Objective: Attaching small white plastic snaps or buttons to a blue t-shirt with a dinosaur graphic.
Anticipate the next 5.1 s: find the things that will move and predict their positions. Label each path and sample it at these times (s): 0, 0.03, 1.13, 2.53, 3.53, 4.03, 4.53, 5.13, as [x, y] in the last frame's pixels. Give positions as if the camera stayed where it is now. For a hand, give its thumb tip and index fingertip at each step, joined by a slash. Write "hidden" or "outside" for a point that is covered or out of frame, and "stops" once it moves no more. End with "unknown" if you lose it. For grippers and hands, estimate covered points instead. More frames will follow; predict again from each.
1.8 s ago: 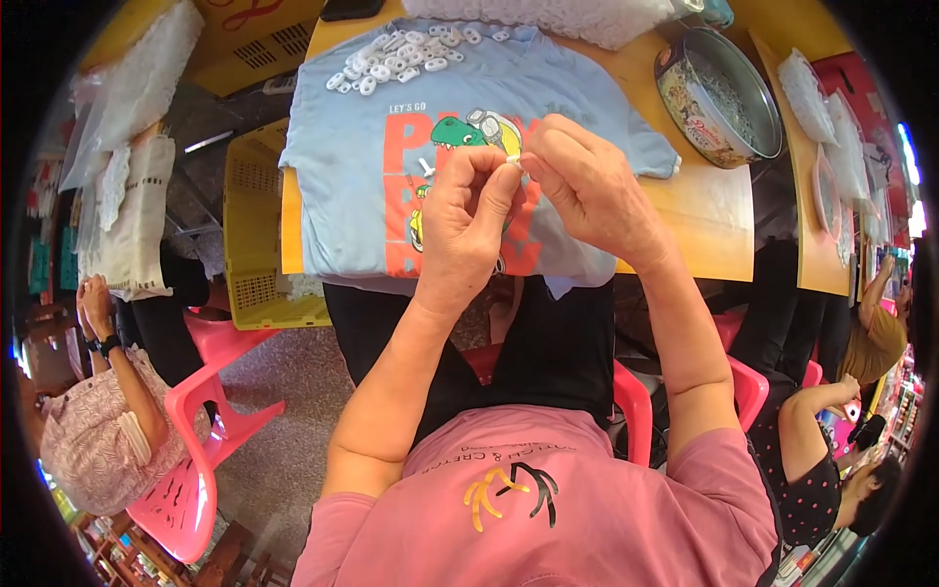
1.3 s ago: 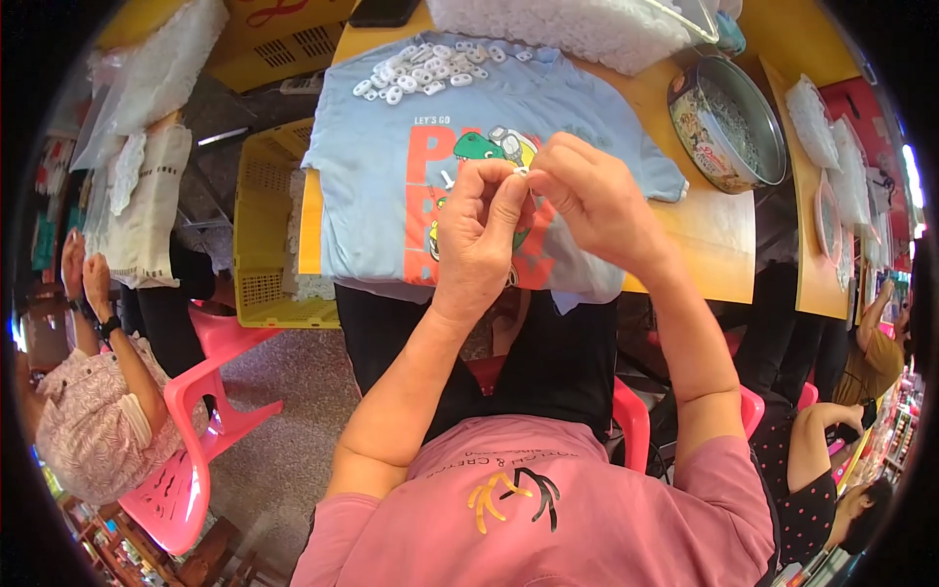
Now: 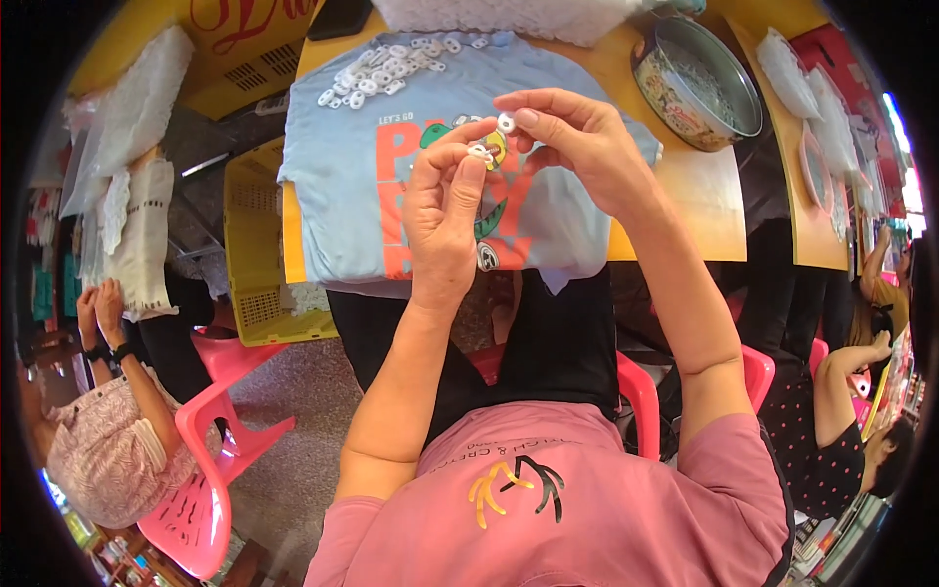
small white plastic snap piece: [478, 151] [479, 151] [485, 151] [485, 152] [493, 158] [483, 156] [480, 159] [493, 174]
small white plastic snap cover: [506, 122] [508, 124] [504, 134] [506, 139] [500, 147] [493, 149] [490, 149] [492, 172]
left hand: [474, 160]/[477, 149] [476, 161]/[479, 151] [483, 162]/[484, 159] [488, 161]/[487, 160] [492, 169]/[496, 167] [485, 168]/[488, 175] [486, 170]/[484, 178] [504, 185]/[506, 138]
right hand: [526, 118]/[502, 107] [529, 120]/[503, 108] [524, 136]/[502, 137] [520, 142]/[504, 127] [518, 145]/[495, 137] [510, 153]/[491, 136] [505, 154]/[486, 135] [515, 165]/[490, 159]

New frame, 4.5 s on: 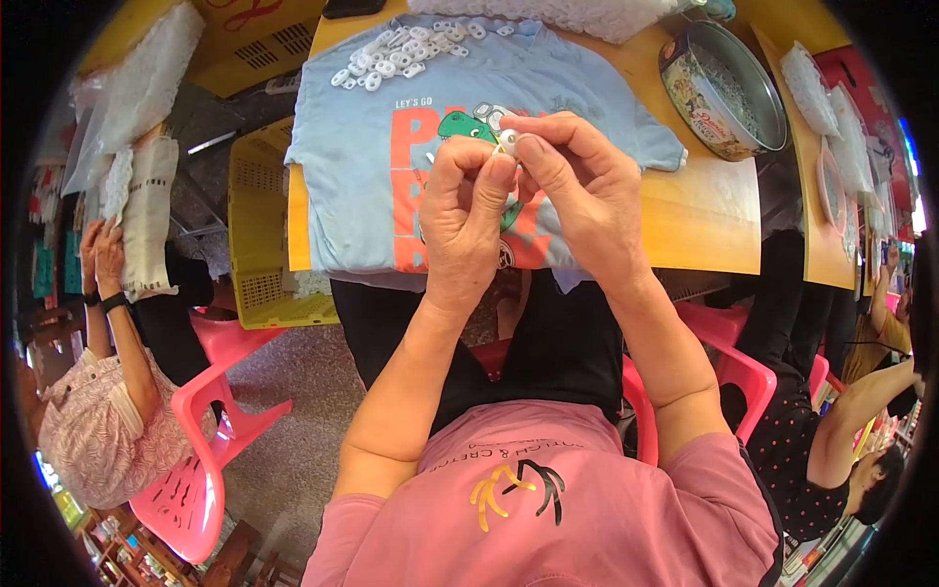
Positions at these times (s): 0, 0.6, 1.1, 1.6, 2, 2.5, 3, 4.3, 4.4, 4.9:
small white plastic snap piece: [497, 150] [511, 167] [421, 95] hidden hidden hidden hidden hidden hidden hidden
small white plastic snap cover: [509, 139] [511, 165] [421, 94] hidden hidden hidden hidden hidden hidden hidden
left hand: [504, 162]/[500, 170] [523, 180]/[526, 129] [486, 147]/[453, 88] [491, 145]/[482, 98] [491, 148]/[490, 107] [492, 150]/[501, 117] [494, 151]/[506, 122] [505, 154]/[503, 144] [516, 157]/[512, 148] [512, 164]/[518, 141]
right hand: [526, 146]/[506, 125] [536, 159]/[509, 151] [441, 76]/[430, 64] [427, 58]/[424, 48] [431, 64]/[431, 59] [424, 67]/[425, 60] [448, 59]/[453, 52] [520, 138]/[518, 133] [524, 143]/[523, 137] [540, 156]/[530, 138]

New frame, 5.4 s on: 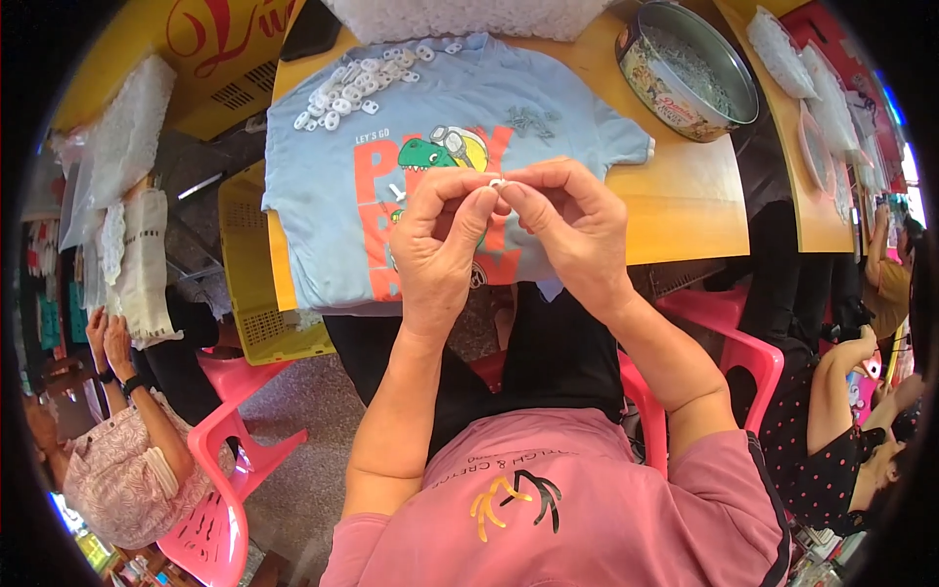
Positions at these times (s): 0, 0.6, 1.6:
left hand: [489, 195]/[493, 182] [482, 199]/[475, 190] [475, 189]/[467, 177]
right hand: [512, 195]/[510, 178] [572, 157]/[567, 144] [534, 157]/[534, 146]

